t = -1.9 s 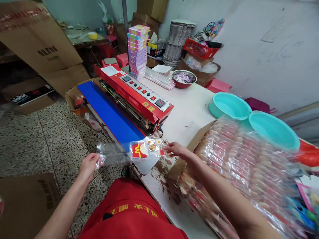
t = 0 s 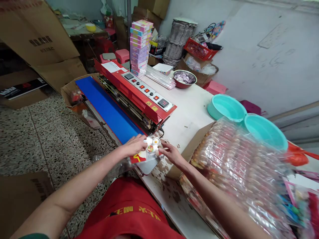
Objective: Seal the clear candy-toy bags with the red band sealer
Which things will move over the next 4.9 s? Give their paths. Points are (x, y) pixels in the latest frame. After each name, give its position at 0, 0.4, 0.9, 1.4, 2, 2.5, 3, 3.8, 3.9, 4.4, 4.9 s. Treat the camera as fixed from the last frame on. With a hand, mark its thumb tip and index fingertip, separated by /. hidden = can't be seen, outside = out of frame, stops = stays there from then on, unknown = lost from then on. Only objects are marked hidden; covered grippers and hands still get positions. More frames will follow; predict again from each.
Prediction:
clear candy-toy bag with red fries print: (145, 150) (139, 162) (126, 168) (112, 174) (143, 145) (141, 139) (129, 126) (119, 96) (119, 96) hidden hidden
clear candy-toy bag with red fries print: hidden hidden hidden hidden hidden hidden hidden (221, 156) (221, 155) (230, 161) (289, 173)
left hand: (145, 149)/(146, 152) (153, 142)/(155, 142) unknown
right hand: (158, 149)/(159, 144) (151, 148)/(149, 149) unknown

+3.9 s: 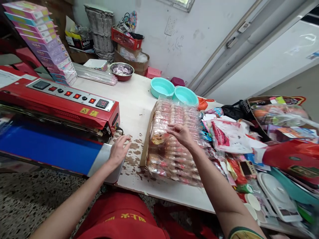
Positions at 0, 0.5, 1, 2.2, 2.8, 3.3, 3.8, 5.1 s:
clear candy-toy bag with red fries print: (160, 130) (168, 131) (184, 126) (100, 163) (91, 157) (44, 144) (44, 144) hidden
clear candy-toy bag with red fries print: hidden hidden hidden hidden hidden (152, 128) (132, 122) (70, 148)
left hand: (130, 142)/(131, 140) (156, 130)/(155, 132) (154, 134)/(157, 131) (106, 134)/(105, 136) (91, 137)/(89, 136) unknown
right hand: (168, 131)/(171, 133) (182, 133)/(183, 135) (206, 115)/(208, 116) (114, 139)/(117, 141) (106, 131)/(112, 132) (169, 133)/(170, 135) (169, 118)/(169, 119) (144, 122)/(147, 117)

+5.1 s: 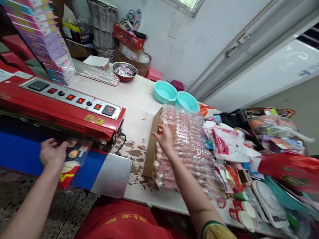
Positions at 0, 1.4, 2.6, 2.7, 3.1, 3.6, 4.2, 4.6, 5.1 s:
clear candy-toy bag with red fries print: (73, 161) outside hidden hidden hidden hidden hidden hidden hidden
clear candy-toy bag with red fries print: (163, 129) (112, 181) (107, 180) (107, 181) (110, 181) (106, 179) (105, 182) (107, 179) (109, 177)
left hand: (72, 141)/(60, 140) (114, 145)/(112, 149) (109, 149)/(110, 149) (111, 148)/(110, 149) (112, 161)/(111, 152) (114, 166)/(116, 154) (79, 196)/(78, 200) (49, 210)/(48, 214) (113, 187)/(106, 167)
right hand: (152, 132)/(156, 127) (123, 153)/(127, 151) (119, 152)/(124, 150) (119, 152)/(124, 150) (124, 150)/(125, 150) (123, 159)/(124, 158) (123, 168)/(127, 164) (126, 166)/(132, 163) (124, 168)/(130, 159)

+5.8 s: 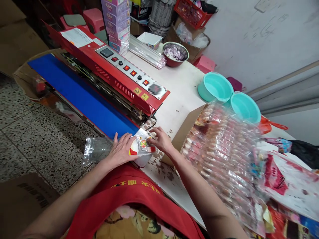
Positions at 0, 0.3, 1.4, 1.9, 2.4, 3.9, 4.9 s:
clear candy-toy bag with red fries print: (137, 146) (137, 146) (137, 146) (137, 145) (136, 146) (142, 146) (134, 153)
left hand: (138, 155)/(136, 137) (138, 155)/(136, 138) (137, 154)/(136, 138) (136, 153)/(137, 137) (134, 146)/(139, 146) (139, 150)/(141, 145) (153, 140)/(150, 140)
right hand: (149, 139)/(149, 133) (148, 141)/(147, 138) (150, 137)/(153, 133) (150, 136)/(154, 132) (150, 137)/(153, 136) (143, 150)/(158, 137) (141, 153)/(148, 138)

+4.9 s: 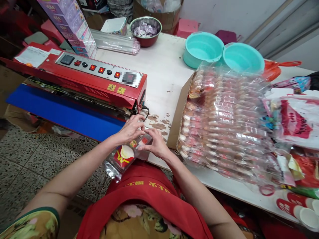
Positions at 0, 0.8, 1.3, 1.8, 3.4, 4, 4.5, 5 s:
clear candy-toy bag with red fries print: (128, 151) (129, 145) (118, 135) (79, 119) hidden hidden hidden hidden
clear candy-toy bag with red fries print: hidden hidden hidden (207, 84) (130, 144) (102, 126) (60, 109) (60, 109)
clear candy-toy bag with red fries print: hidden hidden hidden hidden hidden (202, 74) (213, 71) (154, 136)
left hand: (145, 132)/(143, 132) (135, 115)/(132, 120) (117, 115)/(112, 115) (105, 117)/(97, 115) (133, 115)/(131, 118) (99, 111)/(88, 110) (125, 121)/(122, 119) (160, 100)/(157, 101)
right hand: (137, 149)/(141, 131) (140, 124)/(143, 124) (136, 110)/(141, 110) (214, 86)/(215, 85) (142, 119)/(146, 116) (185, 88)/(189, 83) (228, 65)/(228, 68) (175, 108)/(175, 108)

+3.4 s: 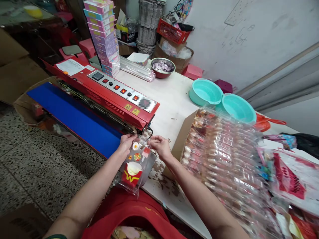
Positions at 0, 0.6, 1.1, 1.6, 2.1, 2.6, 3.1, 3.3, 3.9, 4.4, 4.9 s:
clear candy-toy bag with red fries print: (136, 165) (109, 138) (82, 117) (82, 117) (82, 117) hidden hidden hidden hidden hidden hidden
clear candy-toy bag with red fries print: hidden (208, 118) (217, 118) (172, 170) (132, 162) (110, 139) (87, 112) hidden hidden hidden hidden
clear candy-toy bag with red fries print: hidden hidden hidden hidden hidden hidden (204, 135) (216, 142) (165, 170) (140, 168) (134, 160)
left hand: (139, 135)/(137, 136) (109, 123)/(100, 119) (132, 139)/(129, 136) (172, 132)/(168, 131) (137, 135)/(134, 136) (107, 121)/(100, 119) (141, 144)/(139, 139) (179, 152)/(179, 136) (173, 163)/(174, 154) (143, 161)/(144, 147) (131, 152)/(131, 142)
right hand: (148, 141)/(151, 139) (191, 123)/(195, 119) (228, 115)/(228, 117) (183, 142)/(182, 141) (147, 137)/(151, 136) (190, 128)/(192, 123) (216, 133)/(212, 133) (239, 140)/(236, 142) (193, 155)/(193, 154) (164, 142)/(162, 147) (151, 158)/(150, 153)

